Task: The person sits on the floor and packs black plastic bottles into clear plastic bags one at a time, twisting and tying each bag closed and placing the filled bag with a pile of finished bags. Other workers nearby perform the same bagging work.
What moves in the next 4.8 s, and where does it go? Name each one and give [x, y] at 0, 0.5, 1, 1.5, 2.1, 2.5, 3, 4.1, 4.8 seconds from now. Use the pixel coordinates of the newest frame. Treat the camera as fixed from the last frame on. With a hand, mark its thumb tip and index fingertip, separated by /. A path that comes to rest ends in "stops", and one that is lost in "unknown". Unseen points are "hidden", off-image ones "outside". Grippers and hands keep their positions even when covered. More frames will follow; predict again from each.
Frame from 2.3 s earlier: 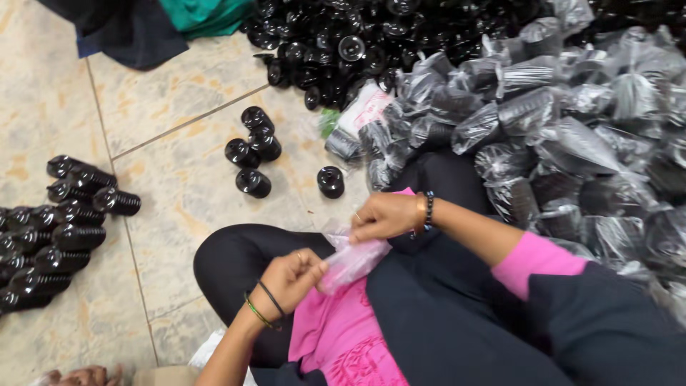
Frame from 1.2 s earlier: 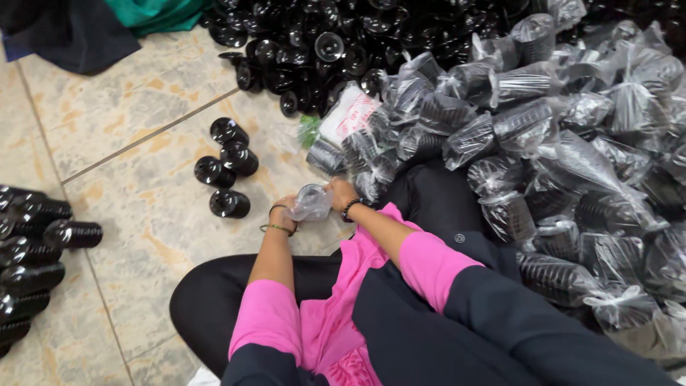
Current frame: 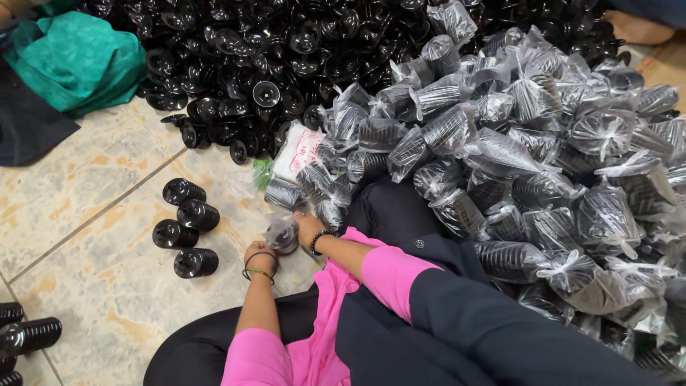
black ribbed plastic bottle: [282, 236] [299, 223] [328, 280] [324, 272] [321, 271] [346, 274] [334, 265] [331, 250] [321, 244]
clear plastic bag: [282, 234] [290, 224] [312, 258] [310, 239] [312, 250] [334, 250] [331, 254] [333, 252] [326, 248]
left hand: [270, 238]/[271, 241] [270, 216]/[279, 215] [276, 215]/[284, 220] [283, 242]/[274, 249] [286, 231]/[293, 240] [318, 238]/[315, 245] [318, 239]/[312, 244] [323, 240]/[318, 244] [314, 244]/[308, 252]
right hand: [298, 224]/[291, 214] [299, 219]/[299, 215] [320, 220]/[318, 218] [327, 213]/[332, 207] [334, 248]/[336, 245] [326, 225]/[328, 222] [322, 245]/[317, 240] [325, 241]/[329, 240] [324, 242]/[318, 231]

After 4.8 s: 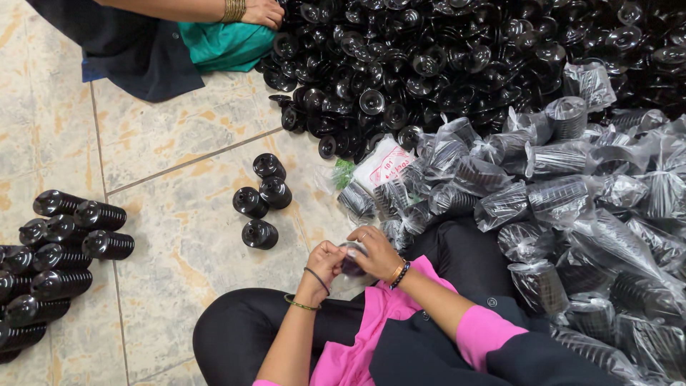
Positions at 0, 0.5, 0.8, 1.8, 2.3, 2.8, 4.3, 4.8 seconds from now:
black ribbed plastic bottle: [353, 262] [341, 254] [342, 254] [346, 249] [359, 272] [354, 261] [356, 268] [348, 259]
left hand: [342, 250]/[334, 255] [342, 246]/[335, 254] [339, 245]/[334, 252] [328, 242]/[323, 250] [347, 257]/[341, 261] [352, 259]/[346, 267] [349, 243]/[344, 246] [344, 238]/[337, 244]
right hand: [353, 252]/[351, 240] [350, 246]/[353, 247] [352, 249]/[353, 249] [366, 241]/[368, 242] [356, 252]/[357, 252] [356, 268]/[349, 253] [350, 243]/[353, 241] [344, 253]/[347, 247]

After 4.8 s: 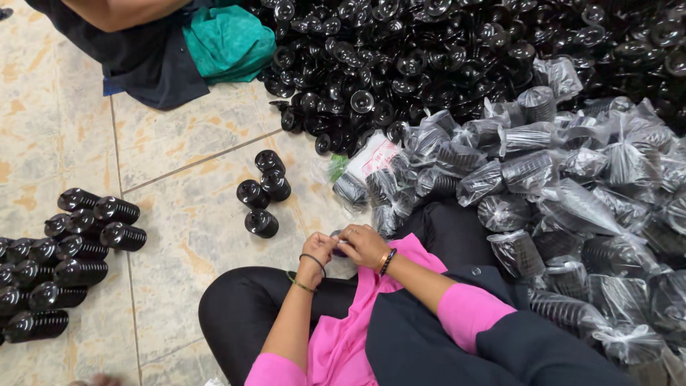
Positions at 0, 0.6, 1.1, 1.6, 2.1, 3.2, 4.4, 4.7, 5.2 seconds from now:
black ribbed plastic bottle: [340, 246] [341, 232] [528, 97] [585, 130] [557, 126] stops
clear plastic bag: [340, 244] [341, 232] [528, 97] [585, 130] [557, 126] stops
white bag packet with red print: [374, 158] [374, 158] [374, 158] [374, 158] [374, 158] [384, 166] [385, 174] [385, 177] [383, 172]
left hand: [339, 232]/[332, 239] [331, 219]/[324, 227] [349, 229]/[341, 234] [344, 226]/[338, 231] [322, 215]/[316, 222] [345, 241]/[338, 245] [345, 254]/[337, 257] [347, 254]/[339, 257] [346, 249]/[339, 253]
right hand: [337, 245]/[341, 240] [346, 224]/[353, 226] [559, 100]/[556, 96] [520, 134]/[533, 121] [361, 175]/[363, 174] [390, 187]/[396, 183] [395, 173]/[396, 176] [401, 174]/[403, 178] [392, 171]/[394, 175]

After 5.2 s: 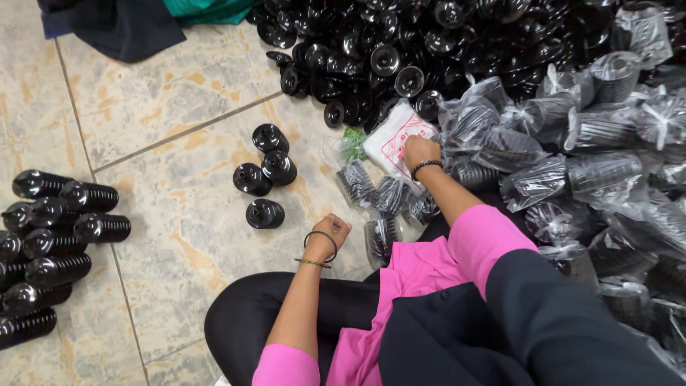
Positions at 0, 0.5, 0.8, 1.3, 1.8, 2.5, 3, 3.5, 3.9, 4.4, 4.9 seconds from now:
black ribbed plastic bottle: [279, 168] [279, 168] [279, 168] [279, 168] [279, 168] [279, 168] [278, 168] [325, 198] [345, 228] stops
clear plastic bag: hidden hidden [415, 144] [381, 168] [377, 207] [304, 239] [308, 237] [322, 244] [331, 240] [343, 267] [343, 262]
left hand: [353, 222]/[345, 225] [351, 223]/[343, 226] [350, 220]/[341, 223] [380, 232]/[383, 216] [345, 186]/[360, 172] [273, 177]/[283, 179] [276, 179]/[284, 184] [303, 181]/[304, 185] [324, 193]/[324, 195] [319, 211]/[320, 221] [318, 219]/[325, 228]
right hand: [408, 137]/[409, 140] [417, 124]/[423, 129] [417, 117]/[420, 120] [425, 148]/[421, 155] [420, 196]/[413, 193] [364, 195]/[359, 187] [289, 171]/[275, 141] [325, 203]/[316, 181] [350, 184]/[343, 175] [361, 186]/[355, 188] [357, 202]/[349, 198]

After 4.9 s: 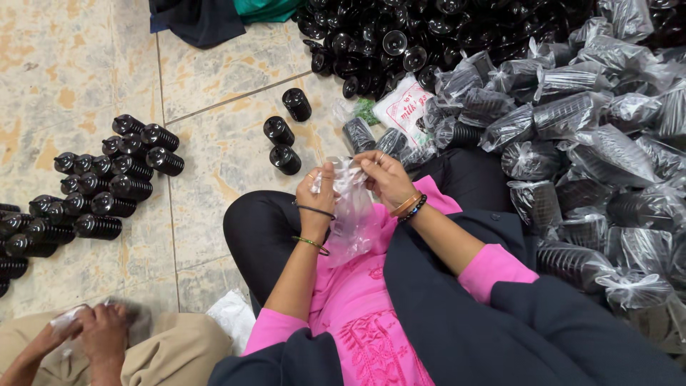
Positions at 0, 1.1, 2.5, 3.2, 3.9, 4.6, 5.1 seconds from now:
clear plastic bag: [348, 212] [367, 217] [362, 218] [365, 237] [354, 274] [345, 193] [345, 207]
left hand: [329, 167]/[335, 180] [350, 179]/[349, 180] [347, 184]/[348, 199] [341, 192]/[348, 209] [345, 250]/[338, 269] [350, 154]/[352, 154] [348, 175]/[335, 184]
right hand: [366, 163]/[359, 161] [370, 175]/[367, 171] [371, 182]/[369, 179] [364, 202]/[361, 201] [392, 236]/[390, 241] [367, 169]/[363, 179] [364, 200]/[367, 195]

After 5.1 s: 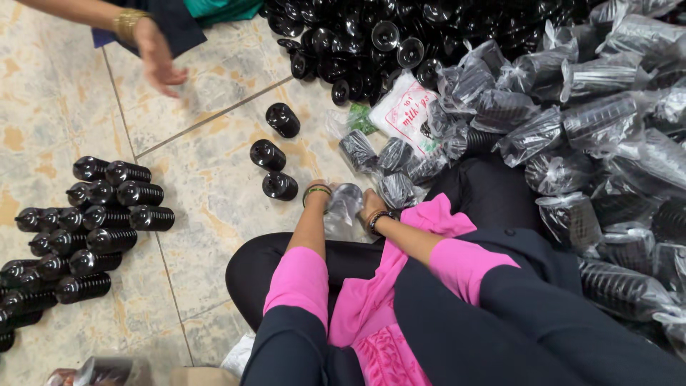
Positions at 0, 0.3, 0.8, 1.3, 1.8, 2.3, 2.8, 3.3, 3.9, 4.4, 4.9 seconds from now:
black ribbed plastic bottle: [346, 200] [339, 187] [361, 186] [376, 226] [377, 232] [371, 229] [370, 222] [368, 233] [369, 228] [375, 218] [363, 221]
clear plastic bag: [343, 212] [337, 191] [347, 189] [362, 221] [371, 230] [369, 229] [369, 226] [364, 231] [367, 226] [372, 216] [364, 218]
left hand: [341, 178]/[329, 189] [334, 142]/[338, 147] [339, 187]/[334, 195] [364, 191]/[365, 201] [373, 207]/[365, 209] [372, 202]/[363, 205] [365, 192]/[357, 196] [369, 201]/[362, 207] [370, 197]/[365, 199] [370, 196]/[362, 199] [355, 191]/[347, 195]
right hand: [363, 204]/[364, 197] [346, 160]/[345, 173] [392, 179]/[399, 179] [375, 192]/[377, 188] [370, 197]/[358, 191] [372, 207]/[366, 203] [370, 203]/[374, 200] [374, 210]/[372, 208] [371, 200]/[372, 202] [372, 197]/[376, 195] [372, 203]/[373, 190]

